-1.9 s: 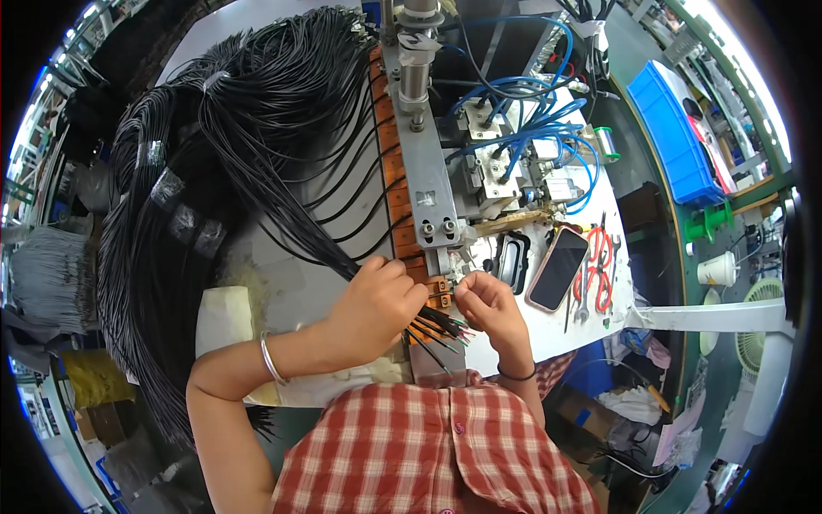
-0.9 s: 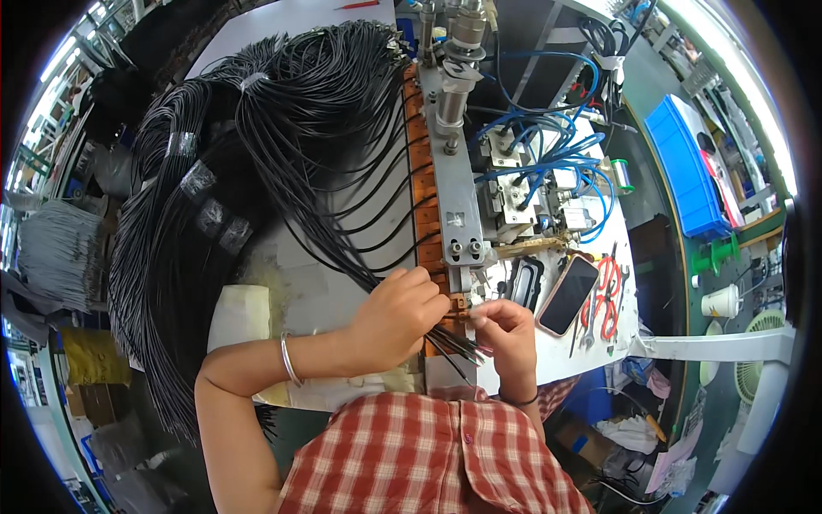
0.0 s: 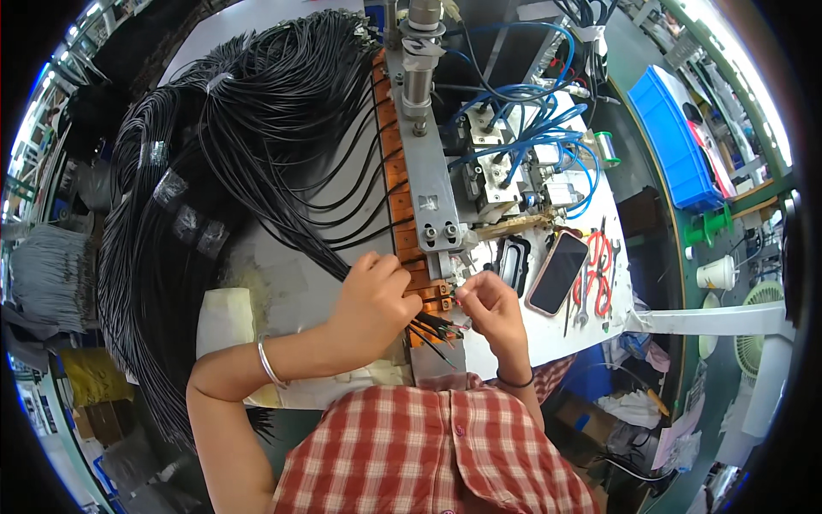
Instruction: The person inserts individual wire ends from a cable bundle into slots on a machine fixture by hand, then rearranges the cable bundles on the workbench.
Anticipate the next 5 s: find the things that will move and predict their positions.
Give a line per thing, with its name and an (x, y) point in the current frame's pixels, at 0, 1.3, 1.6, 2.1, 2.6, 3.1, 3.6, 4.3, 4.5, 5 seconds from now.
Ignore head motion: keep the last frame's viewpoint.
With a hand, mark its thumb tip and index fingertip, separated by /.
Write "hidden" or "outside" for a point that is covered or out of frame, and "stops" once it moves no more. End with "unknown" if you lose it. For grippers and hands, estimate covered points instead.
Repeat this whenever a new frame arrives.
left hand: (391, 312)/(414, 298) (394, 314)/(409, 307) (392, 317)/(407, 311) (396, 317)/(413, 308) (399, 314)/(404, 311) (399, 319)/(407, 314) (399, 318)/(414, 312) (404, 315)/(407, 312) stops

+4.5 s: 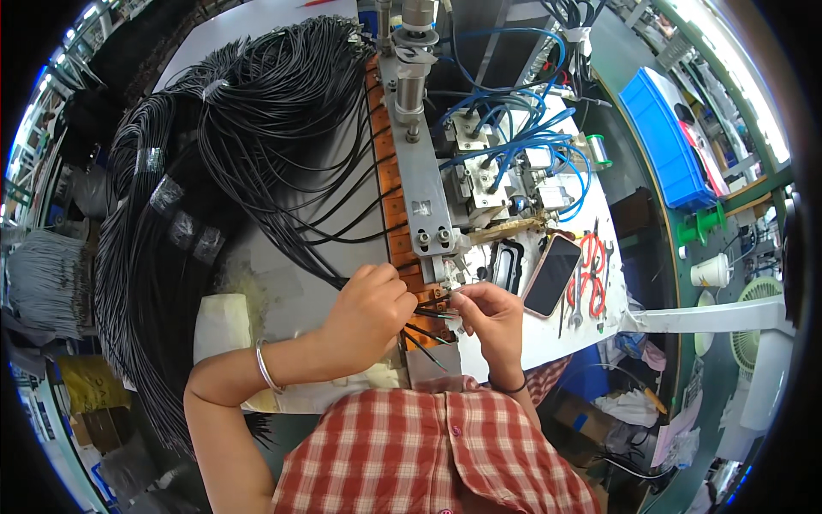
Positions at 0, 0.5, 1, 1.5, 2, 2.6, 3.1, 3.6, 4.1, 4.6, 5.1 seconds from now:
right hand: (456, 298)/(453, 295) (457, 306)/(457, 307) (455, 296)/(455, 304) (454, 295)/(455, 303) (455, 298)/(453, 293) (457, 303)/(455, 303) (456, 292)/(456, 304) (447, 304)/(446, 298) (458, 299)/(455, 296) (452, 313)/(452, 312) (457, 294)/(456, 303)

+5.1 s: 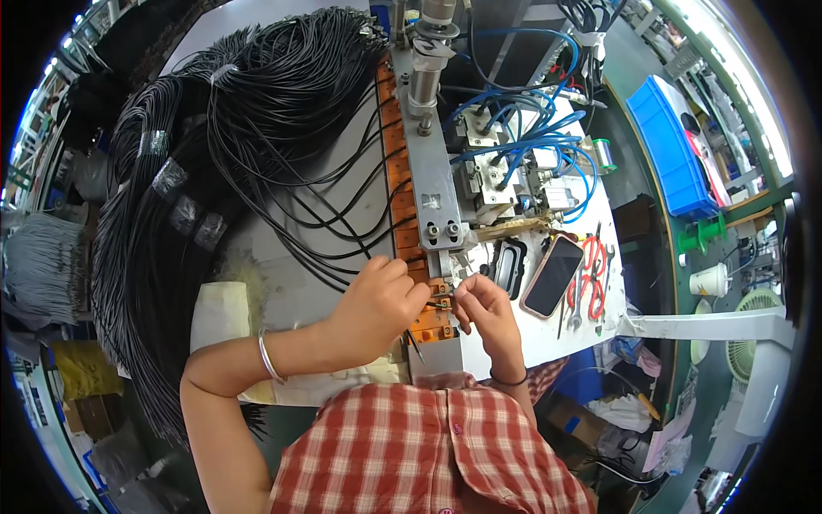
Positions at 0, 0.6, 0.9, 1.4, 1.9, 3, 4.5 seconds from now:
left hand: (396, 310)/(408, 308) (408, 314)/(402, 313) (409, 313)/(409, 307) (410, 318)/(416, 313) (399, 314)/(403, 314) (419, 308)/(413, 304) (403, 310)/(415, 304)
right hand: (458, 289)/(457, 298) (445, 301)/(444, 294) (456, 297)/(454, 294) (455, 300)/(457, 302) (458, 288)/(457, 297) (460, 304)/(453, 300) (459, 286)/(460, 296)

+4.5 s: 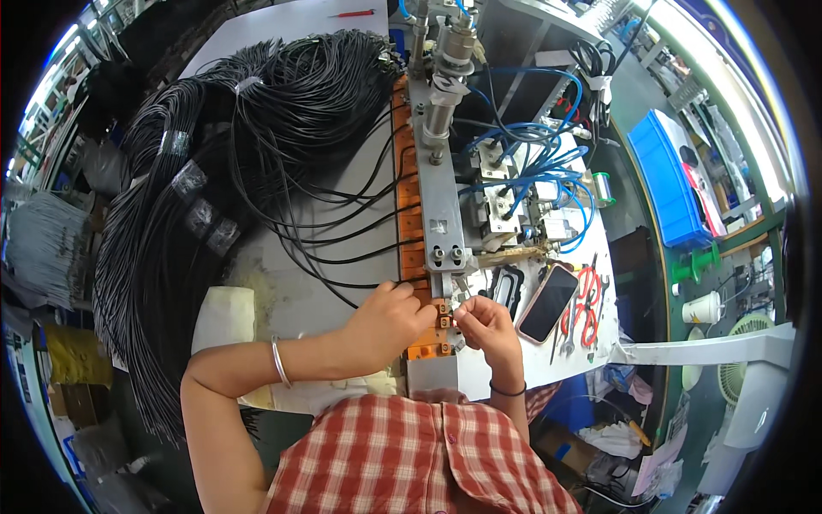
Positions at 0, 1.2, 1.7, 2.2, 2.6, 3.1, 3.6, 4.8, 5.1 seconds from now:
taped bundle of black cables: (275, 105) (275, 105) (248, 91) (294, 74) (235, 163) (198, 155) (221, 153) (244, 156) (207, 161)
right hand: (459, 309)/(459, 318) outside (215, 124)/(238, 96) (255, 95)/(264, 77) (241, 188)/(203, 140) (200, 189)/(173, 155) (214, 180)/(196, 143) (369, 368)/(366, 360) (366, 365)/(363, 355)

